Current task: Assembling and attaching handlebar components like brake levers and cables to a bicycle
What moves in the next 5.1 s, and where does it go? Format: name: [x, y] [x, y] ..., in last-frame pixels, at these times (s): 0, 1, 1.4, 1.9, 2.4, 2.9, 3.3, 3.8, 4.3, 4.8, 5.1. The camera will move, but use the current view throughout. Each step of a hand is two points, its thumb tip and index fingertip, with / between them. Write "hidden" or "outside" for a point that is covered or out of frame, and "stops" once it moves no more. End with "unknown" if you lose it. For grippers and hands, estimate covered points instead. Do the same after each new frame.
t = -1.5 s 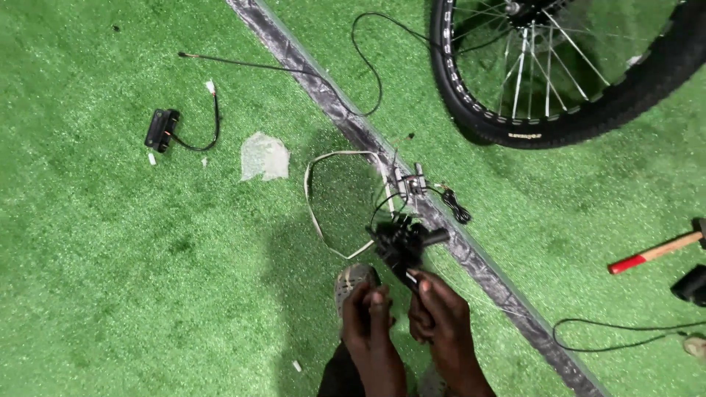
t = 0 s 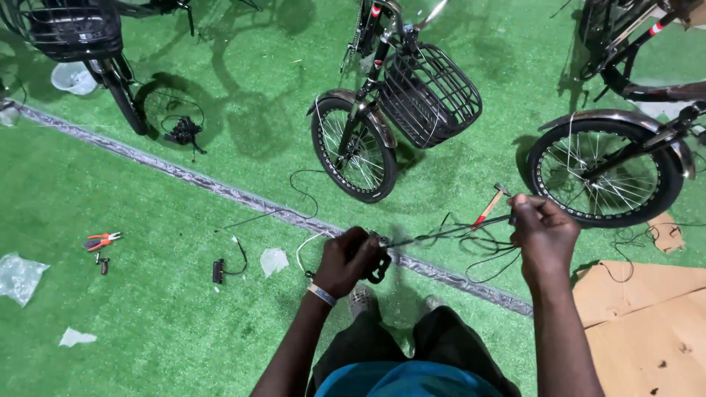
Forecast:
black brake lever with cable: [376, 262] [504, 190] [526, 121] [517, 111] [514, 45] [525, 30] [522, 63] [541, 42] [534, 56] [509, 57] [482, 74]
black brake lever with cable: [376, 262] [504, 190] [526, 121] [517, 111] [514, 45] [525, 30] [522, 63] [541, 42] [534, 56] [509, 57] [482, 74]
left hand: [377, 240]/[373, 249] [493, 165]/[493, 168] [508, 111]/[499, 107] [522, 78]/[517, 68] [509, 32]/[499, 29] [515, 24]/[509, 20] [528, 45]/[516, 44] [533, 27]/[524, 29] [533, 27]/[532, 24] [521, 44]/[509, 43] [511, 53]/[504, 48]
right hand: [521, 200]/[514, 201] [567, 143]/[556, 151] [535, 147]/[529, 124] [547, 89]/[540, 95] [510, 73]/[503, 66] [546, 96]/[532, 91] [559, 48]/[550, 53] [557, 72]/[536, 60] [554, 82]/[542, 79] [561, 54]/[556, 55] [607, 37]/[600, 36]

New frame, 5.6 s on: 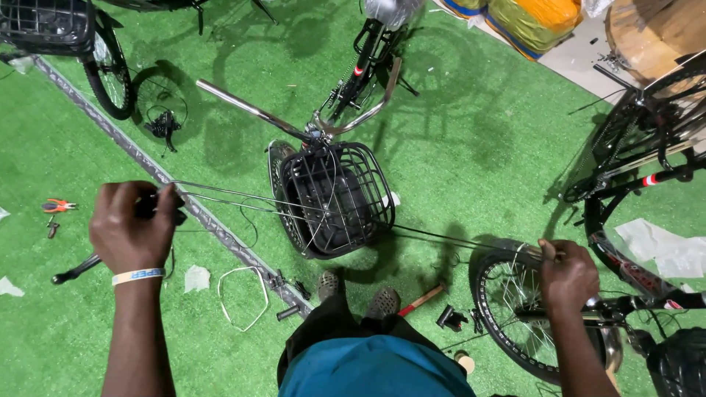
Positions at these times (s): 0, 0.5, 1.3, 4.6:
black brake lever with cable: [146, 208] [253, 238] [415, 283] [148, 363]
black brake lever with cable: [146, 208] [253, 238] [415, 283] [148, 363]
left hand: [173, 186]/[153, 195] [60, 239]/[68, 238] [420, 255]/[415, 283] [185, 348]/[187, 353]
right hand: [548, 241]/[558, 247] [564, 257]/[572, 269] [426, 245]/[411, 240] [654, 183]/[672, 191]

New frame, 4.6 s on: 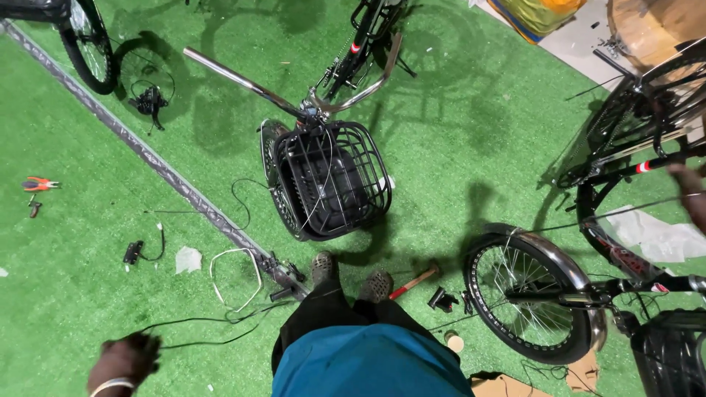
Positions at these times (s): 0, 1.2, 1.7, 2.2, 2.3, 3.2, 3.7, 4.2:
black brake lever with cable: [138, 346] [403, 257] [406, 252] [426, 251] [428, 256] [502, 214] [425, 198] [393, 195]
black brake lever with cable: [138, 346] [397, 266] [389, 260] [395, 265] [396, 269] [316, 259] [311, 246] [308, 223]
left hand: [175, 331]/[178, 336] [395, 238]/[400, 240] [389, 231]/[400, 243] [413, 240]/[406, 255] [418, 245]/[406, 257] [323, 243]/[326, 238] [333, 235]/[316, 241] [320, 179]/[345, 196]
right hand: [647, 170]/[664, 178] [424, 271]/[408, 237] [415, 256]/[414, 240] [407, 262]/[432, 238] [410, 264]/[441, 238] [508, 216]/[528, 190] [414, 194]/[439, 181] [384, 205]/[400, 178]

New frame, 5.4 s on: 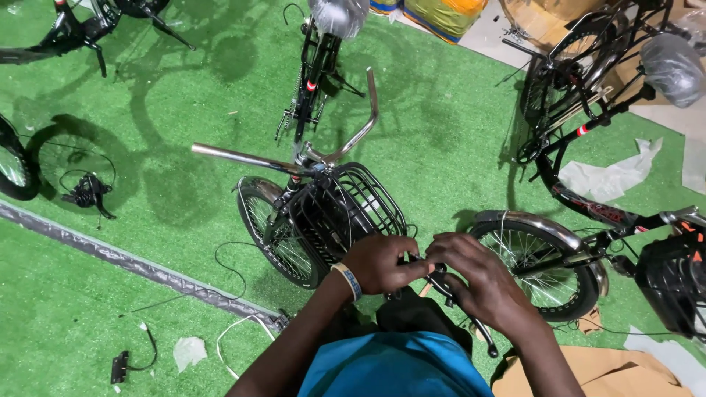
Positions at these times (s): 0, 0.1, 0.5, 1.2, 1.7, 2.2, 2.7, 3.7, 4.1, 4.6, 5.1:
black brake lever with cable: [443, 282] [446, 278] [470, 200] [447, 86] [397, 64] [393, 74] [382, 142] [339, 154] stops
black brake lever with cable: [397, 281] [400, 283] [426, 259] [432, 214] [282, 177] [296, 186] [299, 185] [352, 262] [206, 277] [170, 295] [205, 186]
left hand: [431, 271]/[415, 263] [433, 267]/[417, 274] [437, 223]/[443, 235] [426, 180]/[418, 187] [306, 156]/[280, 171] [311, 162]/[296, 190] [309, 164]/[293, 187] [361, 254]/[367, 254] [206, 248]/[211, 252] [146, 289]/[155, 274] [208, 182]/[197, 173]
right hand: [439, 277]/[429, 265] [443, 275]/[434, 260] [493, 225]/[497, 231] [429, 97]/[429, 95] [387, 67]/[388, 71] [389, 83]/[389, 84] [370, 154]/[376, 152] [362, 236]/[351, 231] [439, 294]/[438, 297] [345, 328]/[343, 307] [348, 278]/[343, 266]

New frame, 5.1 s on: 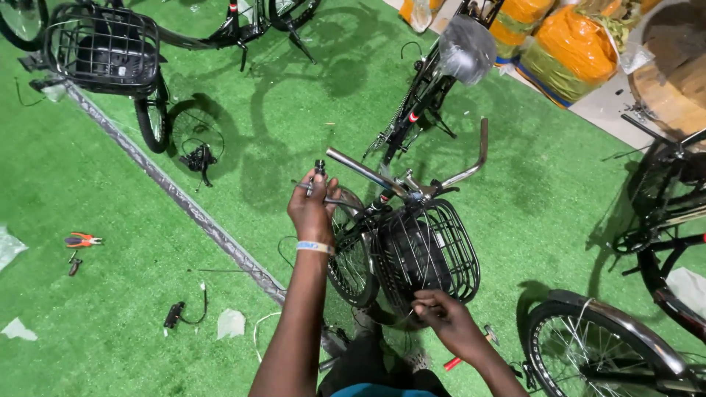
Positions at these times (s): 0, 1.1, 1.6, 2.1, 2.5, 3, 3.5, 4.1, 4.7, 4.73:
black brake lever with cable: [317, 184] [352, 223] [324, 225] [317, 196] [316, 179] [341, 187] [390, 215] [417, 198] stops
left hand: [321, 182]/[313, 172] [353, 215]/[360, 218] [321, 205]/[334, 210] [319, 187]/[310, 185] [321, 163]/[312, 165] [351, 178]/[342, 178] [403, 222]/[395, 216] [343, 392]/[339, 381] outside outside
right hand: [417, 309]/[412, 297] [366, 220]/[365, 197] [359, 212]/[337, 201] [338, 190]/[328, 191] [352, 171]/[360, 162] [357, 181]/[362, 171] [406, 202]/[404, 183] [400, 338]/[411, 307] [382, 329]/[423, 293] [381, 327]/[425, 292]

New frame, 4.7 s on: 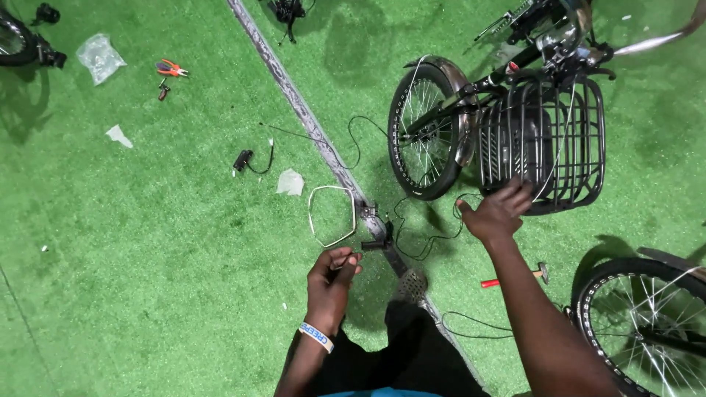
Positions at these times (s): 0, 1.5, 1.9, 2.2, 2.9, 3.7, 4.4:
bundle of black brake levers wrapped in cable: [288, 10] [288, 10] [288, 10] [288, 10] [294, 23] outside outside
left hand: [353, 260]/[352, 251] [246, 114]/[251, 116] outside outside unknown
right hand: [457, 202]/[520, 179] [459, 158]/[506, 174] [370, 122]/[380, 117] [284, 28]/[293, 30] [292, 42]/[302, 45] outside outside

